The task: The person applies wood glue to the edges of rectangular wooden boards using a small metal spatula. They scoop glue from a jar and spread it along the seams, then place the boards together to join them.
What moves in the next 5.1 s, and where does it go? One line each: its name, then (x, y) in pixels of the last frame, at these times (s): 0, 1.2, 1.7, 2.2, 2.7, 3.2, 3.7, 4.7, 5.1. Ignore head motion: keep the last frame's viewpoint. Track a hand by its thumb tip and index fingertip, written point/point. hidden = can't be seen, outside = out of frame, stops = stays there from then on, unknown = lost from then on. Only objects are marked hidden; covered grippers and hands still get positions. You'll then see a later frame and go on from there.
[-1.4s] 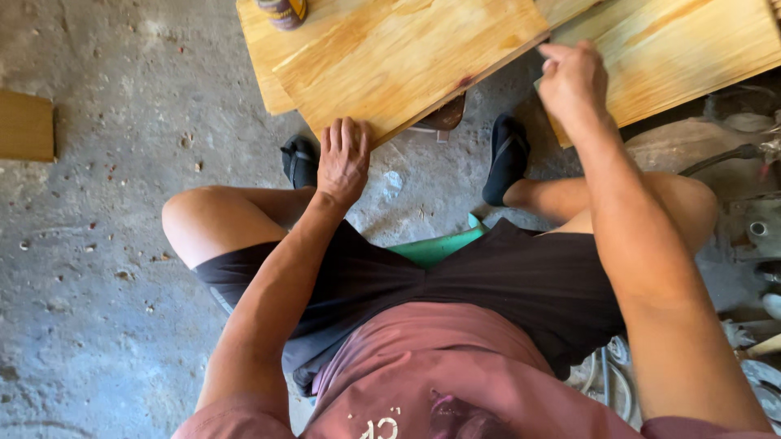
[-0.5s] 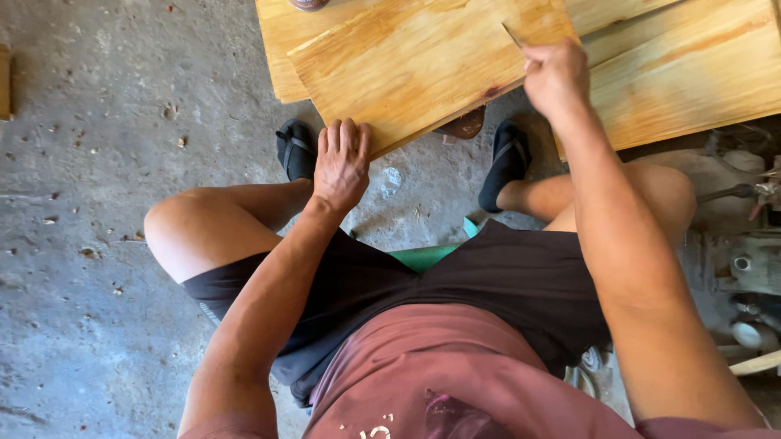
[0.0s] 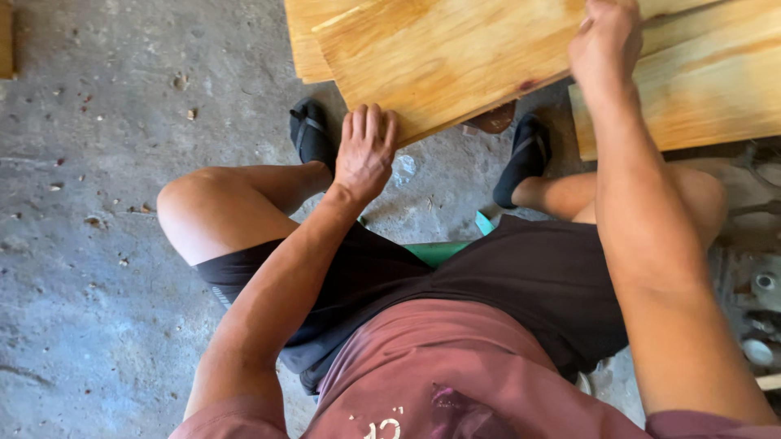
rectangular wooden board: (454, 51) (472, 47) (450, 62) (483, 52) stops
small metal spatula knife: hidden (758, 79) (698, 53) (666, 47) (635, 40) (591, 39) outside outside outside
left hand: (382, 144)/(387, 109) (392, 122)/(390, 103) (375, 110)/(382, 116) (431, 178)/(410, 149) (424, 200)/(409, 174) (407, 158)/(389, 127) outside (423, 4)/outside (427, 15)/outside
right hand: (582, 21)/(573, 30) (767, 68)/(780, 32) (697, 87)/(701, 69) (641, 55)/(643, 72) (649, 68)/(646, 51) (609, 62)/(604, 48) outside outside outside

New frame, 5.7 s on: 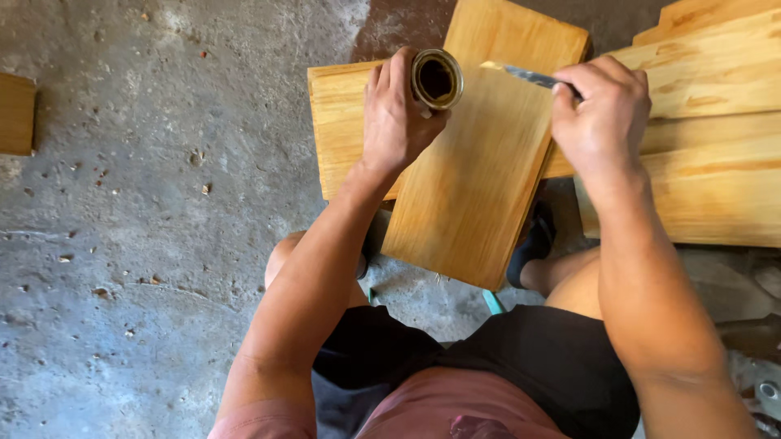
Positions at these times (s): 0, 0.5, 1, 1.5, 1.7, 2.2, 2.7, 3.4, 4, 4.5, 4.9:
small metal spatula knife: (535, 78) (513, 17) (505, 12) (508, 8) (507, 14) (491, 10) (502, 7) (502, 18) hidden hidden hidden
right hand: (567, 87)/(559, 82) (535, 48)/(525, 26) (525, 37)/(518, 12) (526, 31)/(518, 9) (522, 39)/(518, 10) (513, 34)/(505, 11) (514, 26)/outside (515, 33)/(506, 11) (520, 19)/(520, 22) (507, 20)/(505, 21) (506, 31)/(491, 19)

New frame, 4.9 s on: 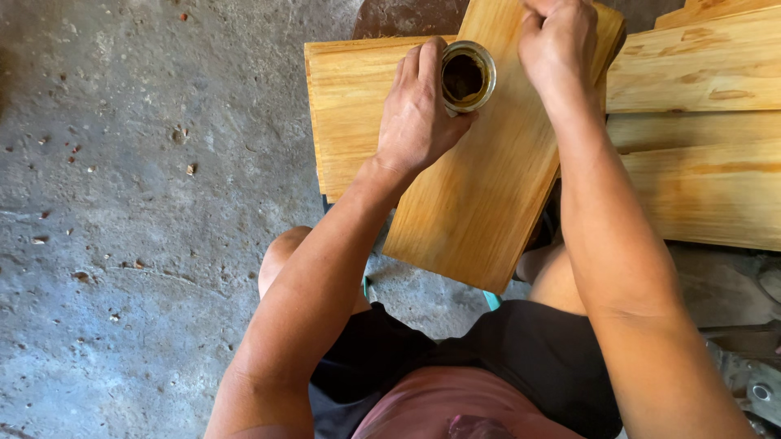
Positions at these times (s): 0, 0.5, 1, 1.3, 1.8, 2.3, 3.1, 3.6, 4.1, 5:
rectangular wooden board: (497, 132) (497, 132) (497, 132) (497, 132) (497, 132) (497, 132) (497, 132) (497, 132) (497, 132) (477, 172)
small open tin of glue: (464, 77) (464, 77) (463, 78) (463, 78) (460, 78) (466, 80) (434, 59) (440, 54) (343, 83) (349, 108)
small metal spatula knife: hidden hidden hidden (539, 8) (540, 4) (518, 3) (629, 20) (623, 31) (591, 99) (535, 219)
left hand: (470, 114)/(441, 44) (469, 113)/(443, 43) (471, 114)/(441, 44) (468, 116)/(442, 46) (467, 116)/(441, 45) (472, 115)/(437, 39) (451, 91)/(416, 29) (454, 88)/(419, 18) (371, 106)/(326, 65) (387, 194)/(376, 193)
right hand: (534, 19)/(519, 3) (551, 13)/(546, 3) (554, 12)/(550, 11) (559, 17)/(546, 2) (561, 17)/(548, 1) (543, 18)/outside (652, 39)/(644, 24) (630, 40)/(626, 25) unknown

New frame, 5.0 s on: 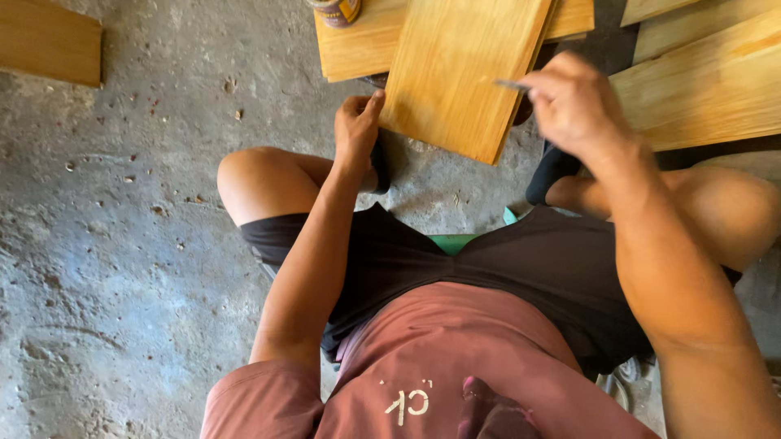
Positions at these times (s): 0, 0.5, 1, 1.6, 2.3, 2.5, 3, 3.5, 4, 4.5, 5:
rectangular wooden board: (466, 63) (474, 62) (473, 59) (478, 57) (481, 64) (483, 69) (478, 73) (479, 77) (476, 81) stops
small metal spatula knife: (515, 85) (453, 109) (443, 114) (447, 111) (460, 66) (469, 88) (446, 119) (449, 112) (449, 114) (448, 134) (457, 113)
left hand: (380, 92)/(375, 100) (393, 94)/(394, 106) (398, 97)/(393, 103) (403, 95)/(398, 98) (405, 95)/(398, 100) (406, 95)/(399, 98) (402, 94)/(398, 97) stops
right hand: (535, 89)/(527, 85) (474, 110)/(462, 105) (467, 110)/(453, 111) (465, 106)/(443, 109) (476, 67)/(459, 69) (491, 90)/(475, 83) (462, 143)/(453, 122) (472, 133)/(462, 117) (473, 138)/(461, 123) (473, 142)/(459, 128) (480, 129)/(463, 117)

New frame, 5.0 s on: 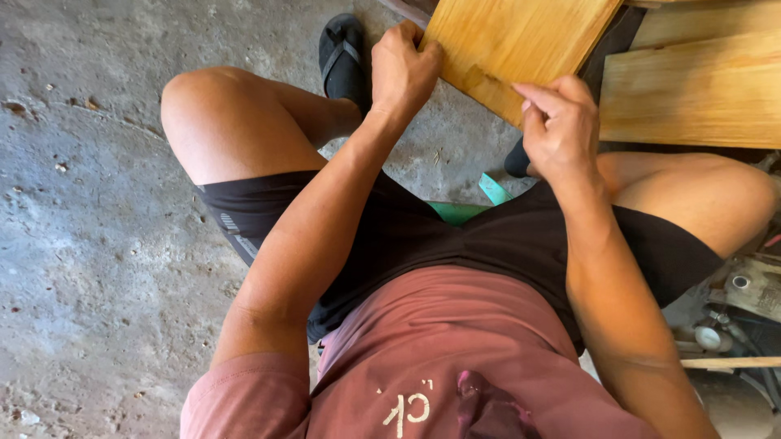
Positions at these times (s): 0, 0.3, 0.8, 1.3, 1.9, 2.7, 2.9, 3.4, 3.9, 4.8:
rectangular wooden board: (519, 49) (519, 50) (518, 45) (518, 40) (524, 25) (551, 3) (533, 4) (540, 2) (704, 77) outside
small metal spatula knife: (502, 82) (508, 84) (498, 84) (513, 65) (520, 77) (616, 14) (657, 29) (749, 63) outside outside
left hand: (429, 45)/(422, 46) (430, 43)/(421, 46) (430, 42)/(420, 45) (428, 44)/(419, 47) (424, 43)/(413, 24) (420, 46)/(386, 28) (436, 45)/(413, 56) (476, 60)/(474, 61) (725, 26)/(707, 36) outside
right hand: (523, 107)/(508, 89) (525, 108)/(513, 90) (523, 98)/(512, 79) (531, 95)/(522, 75) (536, 87)/(531, 73) (644, 34)/(634, 24) (680, 50)/(671, 38) (769, 88)/(774, 72) outside outside

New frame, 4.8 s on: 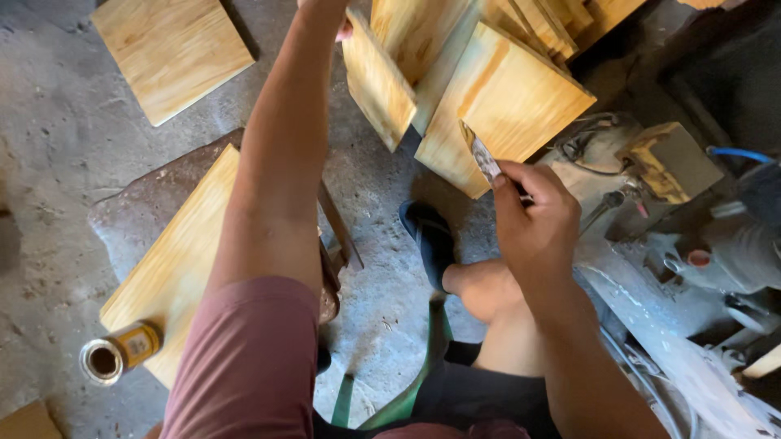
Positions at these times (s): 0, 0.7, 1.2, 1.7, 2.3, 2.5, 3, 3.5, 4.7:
rectangular wooden board: (378, 79) (397, 72) stops
small open tin of glue: (120, 352) (120, 352) (120, 352) (120, 352) (176, 348) (164, 350) (124, 389) (98, 362) (206, 354)
small metal spatula knife: (483, 156) (383, 188) (267, 253) (252, 277) (239, 290) (233, 305) (103, 418) (284, 218) (218, 330)
left hand: (344, 18)/(348, 31) (300, 111)/(294, 103) (209, 392)/(176, 386) (195, 331)/(158, 339) (209, 355)/(135, 383) (187, 357)/(125, 359) (158, 401)/(53, 417) (121, 367)/(37, 391) (238, 366)/(156, 366)
right hand: (501, 179)/(501, 165) (403, 200)/(400, 189) (290, 255)/(284, 251) (272, 275)/(266, 273) (253, 288)/(248, 285) (245, 303)/(236, 300) (117, 414)/(108, 412) (309, 224)/(302, 225) (217, 377)/(229, 324)

